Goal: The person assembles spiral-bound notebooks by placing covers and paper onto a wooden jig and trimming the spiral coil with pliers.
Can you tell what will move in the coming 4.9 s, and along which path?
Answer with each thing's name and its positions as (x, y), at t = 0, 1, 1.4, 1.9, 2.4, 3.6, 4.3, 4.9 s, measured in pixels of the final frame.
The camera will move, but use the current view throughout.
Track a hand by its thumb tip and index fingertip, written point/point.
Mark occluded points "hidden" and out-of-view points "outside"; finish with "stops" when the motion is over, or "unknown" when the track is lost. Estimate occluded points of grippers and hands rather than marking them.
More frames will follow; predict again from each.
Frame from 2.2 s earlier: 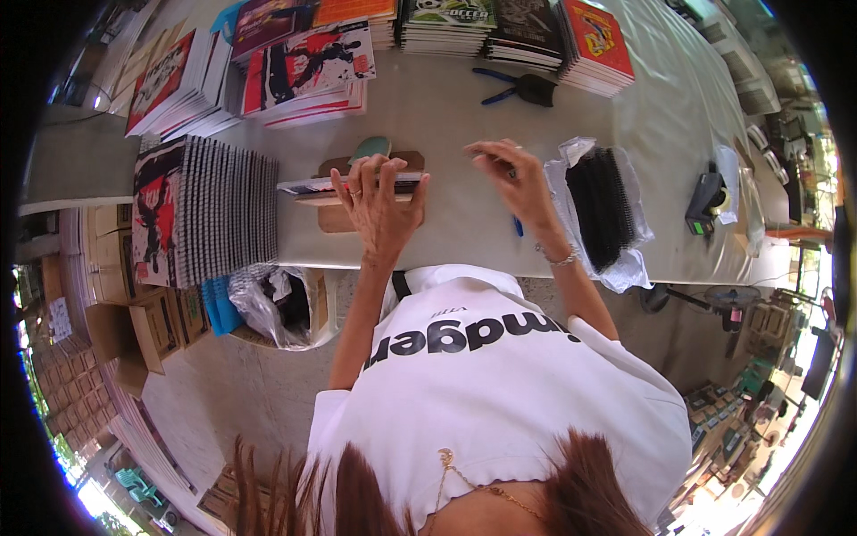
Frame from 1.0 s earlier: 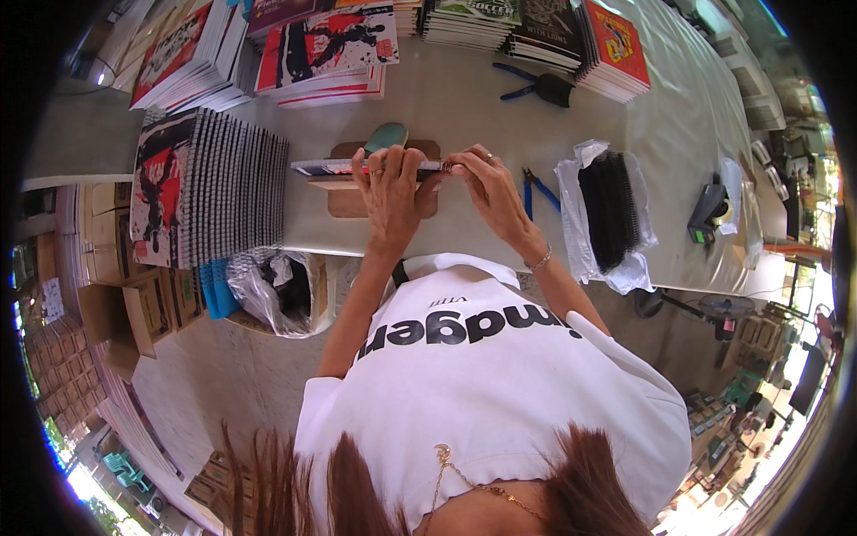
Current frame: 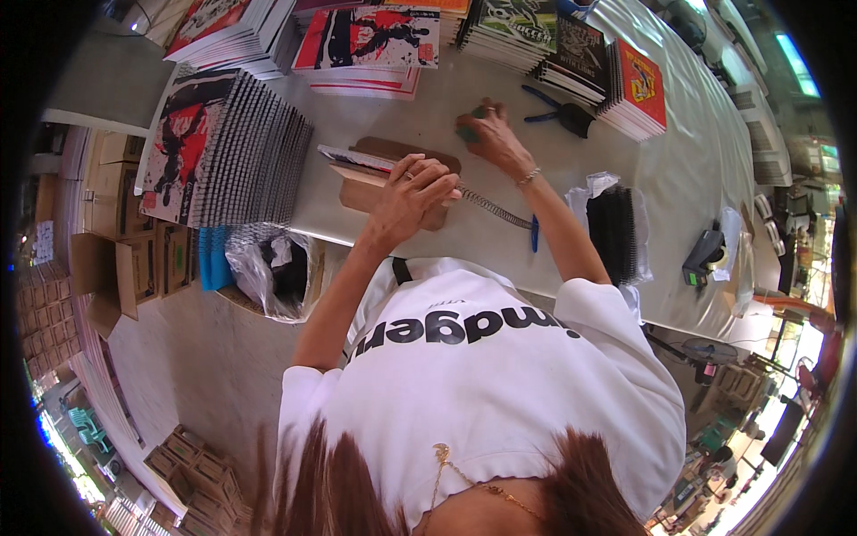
red, black and white notebook: (382, 167) (375, 165) (369, 166) (368, 169) (371, 167) (403, 184) (400, 178) (401, 170)
black spiral coil: (494, 208) (478, 199) (473, 211) (468, 211) (462, 207) (429, 192) (422, 184) (413, 168)
teal rubber pad: (473, 125) (461, 175) (450, 187) (435, 187) (420, 205) (385, 153) (363, 156) (414, 138)
wooden jig: (395, 185) (395, 185) (395, 185) (395, 185) (395, 185) (413, 194) (409, 193) (408, 189)
left hand: (450, 198)/(457, 179) (428, 191)/(413, 173) (419, 190)/(411, 174) (431, 201)/(404, 154) (429, 205)/(401, 153) (389, 185)/(361, 160) (362, 175)/(339, 152) (369, 170)/(354, 149)
right hand: (468, 143)/(459, 119) (469, 193)/(445, 172) (458, 204)/(435, 177) (451, 222)/(421, 190) (428, 218)/(400, 182) (387, 181)/(373, 151) (374, 185)/(352, 164) (424, 125)/(436, 96)

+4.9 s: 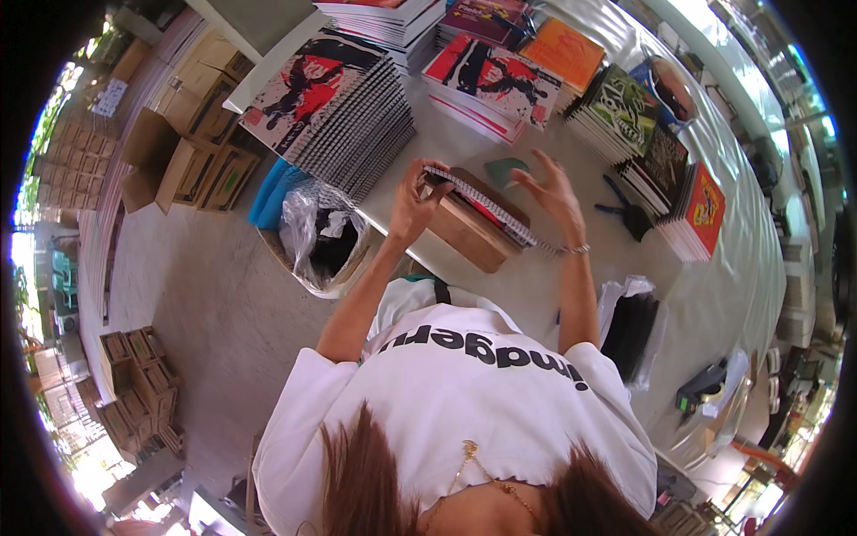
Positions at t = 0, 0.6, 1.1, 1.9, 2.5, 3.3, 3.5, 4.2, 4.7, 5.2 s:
red, black and white notebook: (478, 205) (494, 217) (492, 219) (492, 217) (469, 165) (303, 87) (310, 82) stops
red, black and white notebook: (494, 79) (494, 79) (494, 79) (494, 79) (494, 79) (494, 79) (494, 79) (499, 82) (579, 134) (572, 226)
black spiral coil: (490, 208) (509, 216) (506, 219) (507, 217) (483, 142) (280, 58) (281, 63) (281, 63) (281, 63) hidden
blue-handled pliers: hidden (558, 307) (433, 227) (507, 298) (578, 303) stops
left hand: (454, 192)/(449, 168) (447, 207)/(447, 194) (443, 208)/(454, 195) (442, 207)/(454, 194) (388, 144)/(404, 122) (246, 95)/(248, 97) (252, 98)/(255, 97) (246, 111)/(245, 108) (304, 155)/(319, 150) (436, 205)/(429, 189)
right hand: (514, 176)/(533, 155) (550, 301)/(571, 291) (433, 235)/(449, 215) (506, 267)/(510, 263) (622, 158)/(662, 126) (383, 40)/(385, 43) (450, 43)/(446, 40) (540, 95)/(544, 107) (599, 180)/(618, 160) (589, 257)/(607, 246)

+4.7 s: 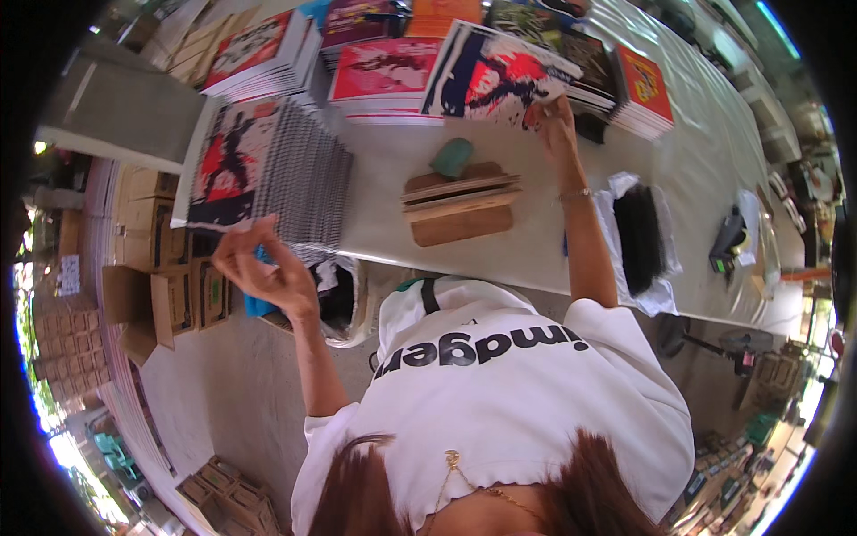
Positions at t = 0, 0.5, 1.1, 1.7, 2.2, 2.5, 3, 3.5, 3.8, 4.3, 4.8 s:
red, black and white notebook: (498, 78) (537, 163) (432, 195) (421, 185) (431, 183) (431, 183) (433, 179) (431, 183) (432, 182) (427, 185) (427, 187)
black spiral coil: hidden hidden hidden (655, 220) (660, 222) (606, 175) (549, 183) (544, 192) (539, 189) (542, 203) (547, 191)
left hand: (263, 228)/(274, 216) (405, 209)/(391, 198) (410, 212)/(384, 175) (394, 182)/(363, 155) (441, 194)/(383, 182) (513, 198)/(480, 159) (499, 188)/(483, 177) (500, 193)/(483, 184) (496, 193)/(486, 175) (488, 208)/(499, 187) (492, 205)/(496, 191)
right hand: (538, 109)/(545, 82) (567, 182)/(577, 163) (499, 216)/(501, 184) (653, 215)/(653, 213) (670, 209)/(670, 209) (600, 169)/(592, 160) (522, 183)/(515, 173) (516, 195)/(510, 187) (510, 189)/(512, 188) (504, 202)/(510, 193) (508, 202)/(509, 196)

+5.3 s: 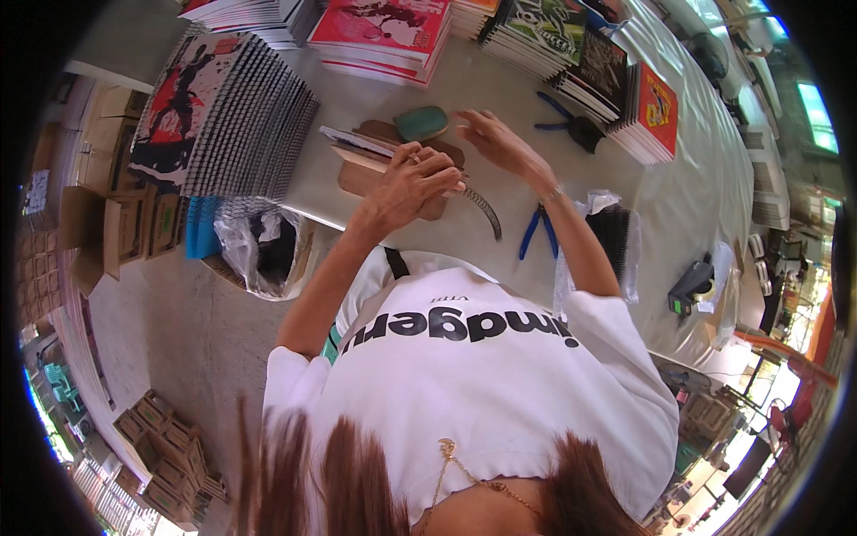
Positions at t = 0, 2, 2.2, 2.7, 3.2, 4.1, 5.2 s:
red, black and white notebook: (384, 151) (395, 148) (394, 146) (393, 149) (388, 146) (394, 160) (404, 153)
black spiral coil: (482, 205) (483, 214) (474, 201) (466, 201) (461, 205) (444, 204) (431, 173)
teal rubber pad: (422, 123) (449, 173) (451, 169) (457, 161) (437, 182) (418, 150) (382, 136)
left hand: (450, 194)/(457, 180) (421, 170)/(399, 138) (422, 172)/(400, 141) (417, 176)/(395, 142) (404, 174)/(392, 147) (405, 184)/(383, 130) (378, 147)/(357, 110)
right hand: (460, 131)/(456, 116) (467, 182)/(443, 162) (466, 182)/(444, 158) (472, 171)/(443, 144) (447, 197)/(421, 161) (416, 187)/(398, 146) (393, 152)/(378, 125)

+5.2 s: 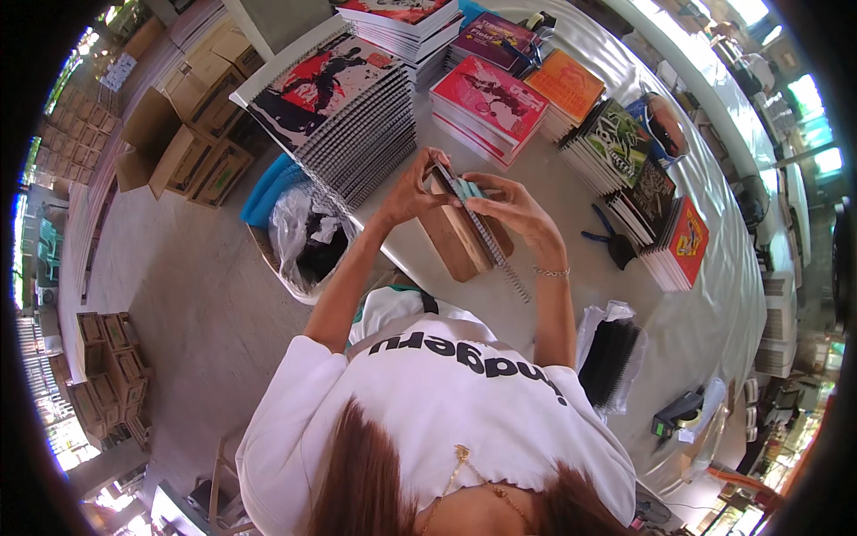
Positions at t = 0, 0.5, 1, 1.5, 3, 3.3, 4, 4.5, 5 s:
red, black and white notebook: (467, 217) (464, 213) (468, 213) (479, 219) (484, 229) (482, 229) (440, 144) (298, 70) (321, 93)
black spiral coil: (487, 239) (482, 234) (480, 228) (488, 220) (499, 233) (496, 232) (477, 113) (286, 34) (310, 65)
teal rubber pad: (466, 192) (459, 191) (455, 180) (504, 200) stops
blue-handled pliers: (551, 318) (551, 318) (551, 318) (551, 318) (420, 229) (475, 296) (554, 327) stops
left hand: (451, 202)/(446, 165) (448, 194)/(449, 159) (446, 189)/(451, 154) (454, 204)/(452, 185) (433, 208)/(444, 195) (436, 210)/(449, 195) (408, 118)/(413, 77) (270, 46)/(282, 49) (296, 86)/(290, 69)
right hand: (468, 208)/(461, 183) (470, 197)/(466, 180) (450, 190)/(447, 170) (535, 241)/(562, 224) (432, 224)/(435, 211) (470, 273)/(474, 268) (489, 136)/(491, 103) (357, 38)/(387, 21) (458, 101)/(470, 92)

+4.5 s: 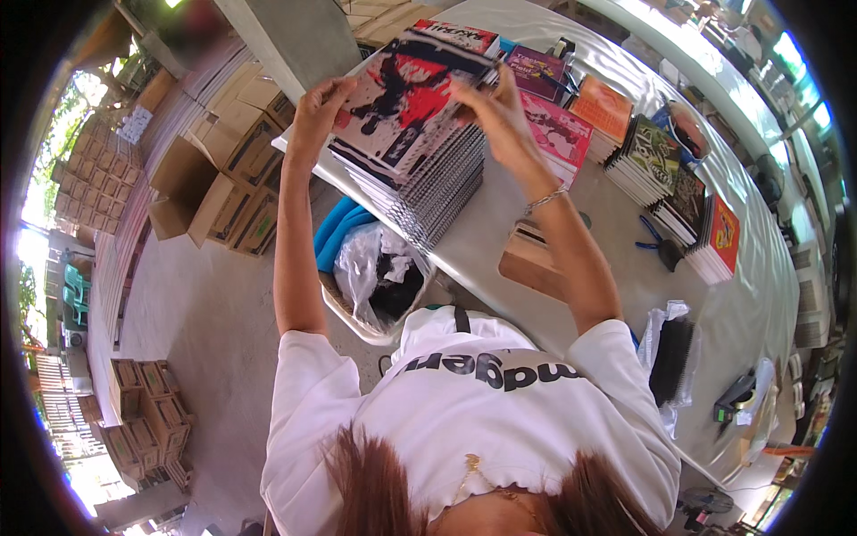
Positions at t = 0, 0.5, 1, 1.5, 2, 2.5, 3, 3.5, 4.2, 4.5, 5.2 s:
red, black and white notebook: (406, 105) (415, 129) stops
pink notebook: (553, 131) (553, 131) (550, 130) (546, 136) (633, 238) (548, 250) (538, 233) (547, 238) stops
black spiral coil: (368, 70) (386, 102) (386, 98) hidden hidden hidden hidden hidden hidden hidden hidden
black spiral coil: hidden hidden hidden hidden hidden hidden (676, 354) (683, 347) (624, 290) stops
left hand: (354, 80)/(360, 85) (378, 122)/(365, 106) (368, 116)/(363, 107) (373, 117)/(366, 94) (520, 232)/(527, 217) (516, 247)/(508, 205) (510, 207)/(504, 175) (514, 198)/(511, 186) (591, 274)/(585, 259) stops
right hand: (457, 78)/(472, 62) (527, 135)/(533, 126) (588, 147)/(592, 145) (583, 159)/(585, 158) (645, 265)/(658, 255) (577, 295)/(590, 272) (664, 338)/(677, 332) (680, 342)/(680, 342) (607, 283)/(608, 272) (605, 283)/(607, 271) (603, 280)/(607, 278)

